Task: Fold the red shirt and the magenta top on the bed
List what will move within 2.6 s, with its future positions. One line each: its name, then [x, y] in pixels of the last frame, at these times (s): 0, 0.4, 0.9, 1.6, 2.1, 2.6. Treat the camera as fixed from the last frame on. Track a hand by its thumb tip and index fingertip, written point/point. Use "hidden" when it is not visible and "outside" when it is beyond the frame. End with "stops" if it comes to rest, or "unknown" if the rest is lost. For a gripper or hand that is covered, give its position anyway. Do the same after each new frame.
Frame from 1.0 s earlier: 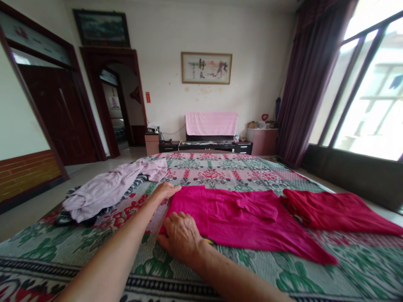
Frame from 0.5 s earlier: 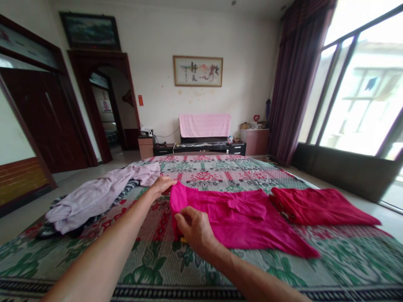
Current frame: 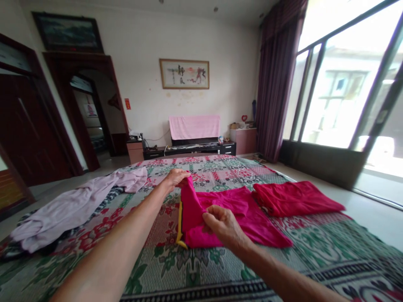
magenta top with yellow print: [228, 216] [225, 216] [223, 216] [221, 219] [227, 220] [201, 213]
left hand: [192, 174]/[189, 176] [207, 181]/[204, 183] [212, 187]/[210, 188] [190, 189]/[189, 194] [192, 195]/[189, 197] [174, 186]/[172, 188]
right hand: [202, 214]/[205, 221] [221, 237]/[221, 245] [223, 242]/[228, 250] [222, 204]/[223, 212] [215, 204]/[213, 200] [198, 201]/[196, 198]

